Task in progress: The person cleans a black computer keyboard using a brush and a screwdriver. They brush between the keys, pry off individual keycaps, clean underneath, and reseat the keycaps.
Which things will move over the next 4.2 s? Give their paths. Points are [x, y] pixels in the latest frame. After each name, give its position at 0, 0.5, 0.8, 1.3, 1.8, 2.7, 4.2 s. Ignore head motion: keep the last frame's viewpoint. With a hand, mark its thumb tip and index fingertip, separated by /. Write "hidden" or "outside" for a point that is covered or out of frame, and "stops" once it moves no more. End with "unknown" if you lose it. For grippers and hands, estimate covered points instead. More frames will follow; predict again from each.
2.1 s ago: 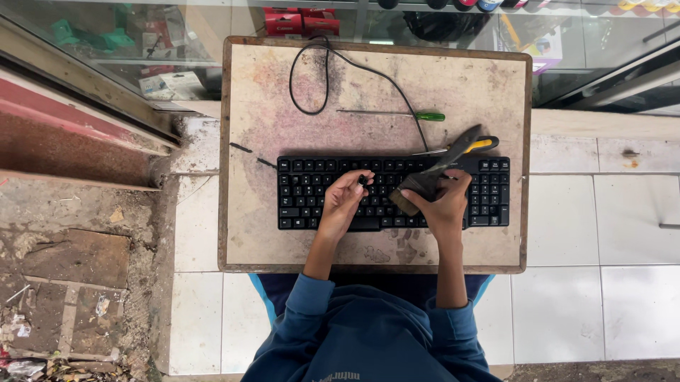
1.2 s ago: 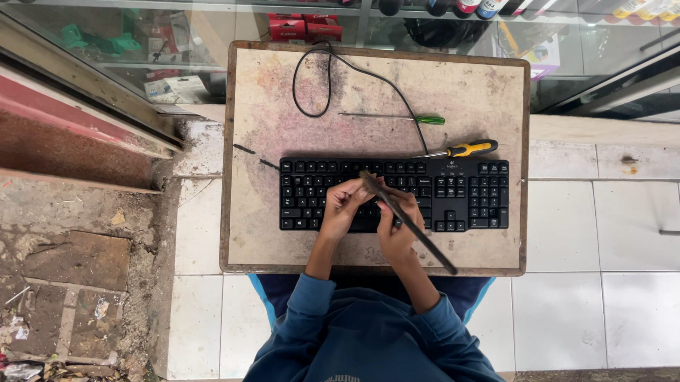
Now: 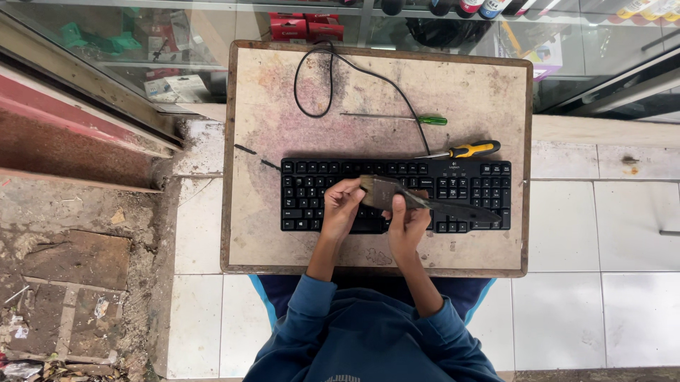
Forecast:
flat paintbrush with dark handle: [421, 203] [426, 206] [409, 207] [429, 183] stops
black keycap: [362, 190] [364, 189] [364, 188] [366, 187] [373, 186] [375, 180] hidden
left hand: [363, 191]/[363, 177] [374, 198]/[373, 187] [364, 189]/[366, 180] [369, 193]/[367, 176] [369, 191]/[371, 179] [360, 191]/[353, 174] [333, 191]/[330, 180]
right hand: [401, 197]/[399, 197] [408, 193]/[407, 194] [393, 206]/[387, 205] [421, 187]/[443, 180] [381, 190]/[376, 185] [380, 183]/[379, 170] [359, 173]/[358, 170]

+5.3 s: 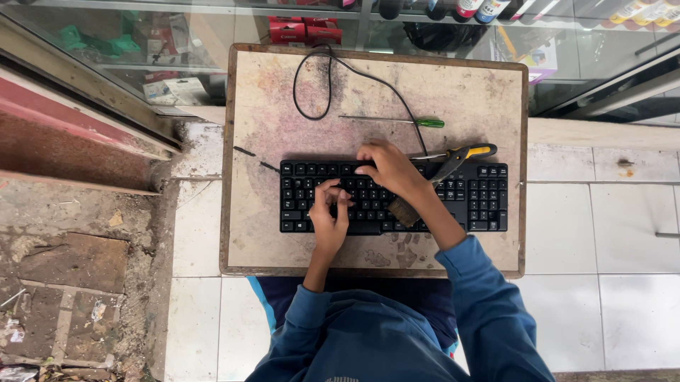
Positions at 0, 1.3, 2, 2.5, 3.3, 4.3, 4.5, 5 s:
black keyboard: [394, 197] [394, 197] [402, 199] [421, 201] stops
yellow and black screwdriver: [458, 154] [451, 154] [459, 161] [398, 211] [386, 218] [390, 210] [390, 207] [386, 204]
left hand: [341, 193]/[339, 182] [302, 205]/[302, 197] [316, 200]/[291, 178] [334, 197]/[308, 181] [359, 187]/[317, 165] [365, 169]/[359, 164] stops
right hand: [356, 173]/[359, 162] [444, 154]/[448, 134] [456, 175]/[461, 160] [400, 223]/[403, 208] [384, 232]/[387, 217] [391, 218]/[388, 208] [390, 215]/[389, 203] [388, 210]/[383, 199]

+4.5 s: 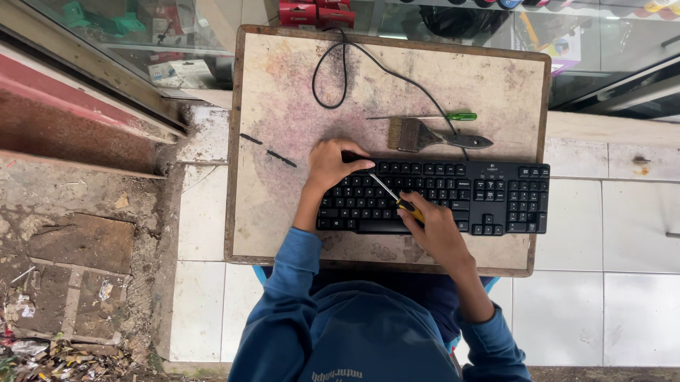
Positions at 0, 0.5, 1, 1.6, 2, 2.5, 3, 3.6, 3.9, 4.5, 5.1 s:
yellow and black screwdriver: [402, 203] [398, 199] [399, 205] [389, 203] [390, 200] [388, 200] [371, 205] [380, 200] stops
left hand: [378, 162]/[371, 155] [373, 164]/[368, 154] [372, 164]/[368, 154] [374, 164]/[369, 153] [373, 162]/[370, 154] [360, 165]/[362, 158] [360, 165]/[363, 158] [338, 158]/[345, 152] stops
right hand: [401, 210]/[399, 198] [399, 205]/[394, 194] [399, 211]/[395, 198] [388, 209]/[384, 198] [391, 209]/[389, 193] [389, 207]/[384, 193] [370, 210]/[366, 197] [379, 208]/[373, 195] [378, 207]/[372, 196] [375, 210]/[370, 194] [380, 215]/[373, 200]

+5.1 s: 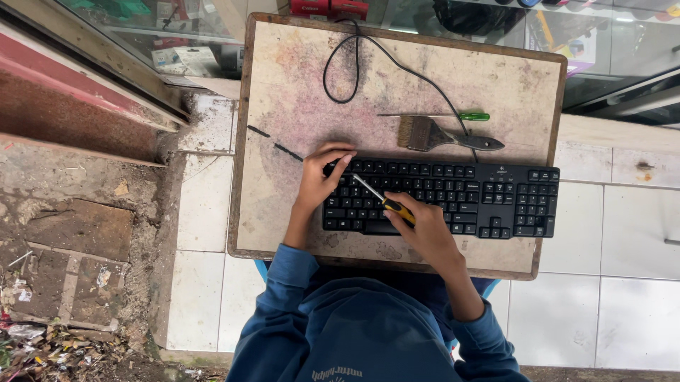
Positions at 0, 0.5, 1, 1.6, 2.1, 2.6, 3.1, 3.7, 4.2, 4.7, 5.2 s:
yellow and black screwdriver: [388, 203] [387, 200] [385, 200] [379, 202] [419, 195] [458, 197] stops
black keycap: hidden hidden hidden hidden hidden hidden hidden hidden [376, 133] [369, 127] [381, 148]
left hand: [348, 154]/[358, 152] [346, 153]/[355, 153] [349, 172]/[357, 154] [350, 166]/[356, 155] [358, 175]/[363, 152] [386, 171]/[398, 153] [386, 168]/[393, 154] [384, 161]/[377, 157] [382, 139]/[376, 133] [378, 124]/[375, 122] [371, 174]/[366, 168]
right hand: [389, 213]/[382, 198] [389, 208]/[382, 194] [387, 210]/[383, 196] [379, 208]/[374, 196] [414, 206]/[416, 191] [454, 204]/[459, 190] [456, 201]/[461, 188] [458, 201]/[461, 188] [459, 200]/[463, 189] [459, 201]/[463, 188] [453, 198]/[462, 189]

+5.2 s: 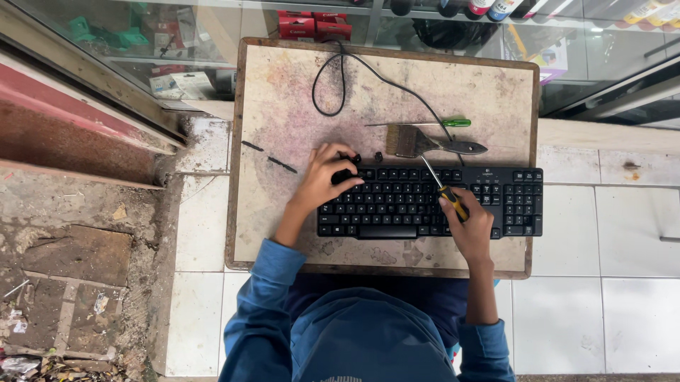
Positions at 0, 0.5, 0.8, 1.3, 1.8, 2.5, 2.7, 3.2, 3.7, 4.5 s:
flat paintbrush with dark handle: [433, 143] [433, 143] [433, 143] [432, 143] [431, 151] [348, 166] [353, 155] [347, 160] [379, 168] [360, 174]
yellow and black screwdriver: [445, 192] [444, 161] stops
left hand: [362, 181]/[356, 175] [363, 156]/[359, 151] [350, 150]/[343, 143] [358, 209]/[322, 176] [357, 205]/[321, 172] stops
right hand: [441, 200]/[450, 191] [449, 165]/[448, 154] [454, 150]/[456, 140] [447, 152]/[452, 142] [448, 162]/[461, 153] [330, 171]/[329, 163] [347, 170]/[361, 167] [337, 179]/[358, 176] [373, 180]/[395, 184] [351, 175]/[348, 173]

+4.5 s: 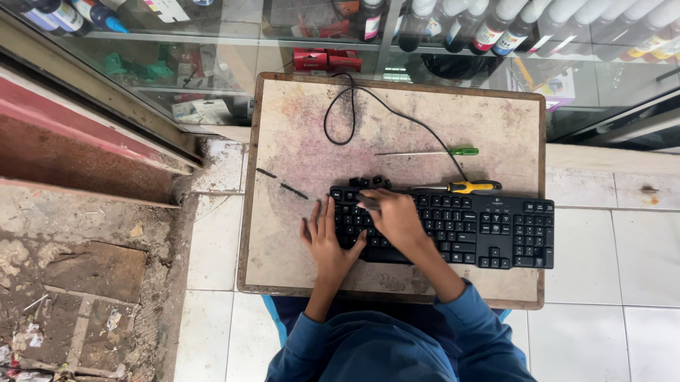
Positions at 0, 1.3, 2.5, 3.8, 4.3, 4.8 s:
flat paintbrush with dark handle: [370, 202] [375, 197] [441, 195] [435, 221] [445, 220] [444, 218]
black keycap: [354, 183] [354, 183] [356, 181] [377, 207] [389, 211] [390, 213]
left hand: [364, 231]/[332, 199] [366, 233]/[333, 199] [355, 177]/[348, 180] [382, 206]/[382, 209] [392, 216]/[387, 203] [393, 217]/[389, 207]
right hand: [362, 203]/[359, 200] [360, 201]/[357, 195] [421, 189]/[420, 212] [412, 207]/[411, 195] [422, 205]/[420, 194] [422, 202]/[413, 199]

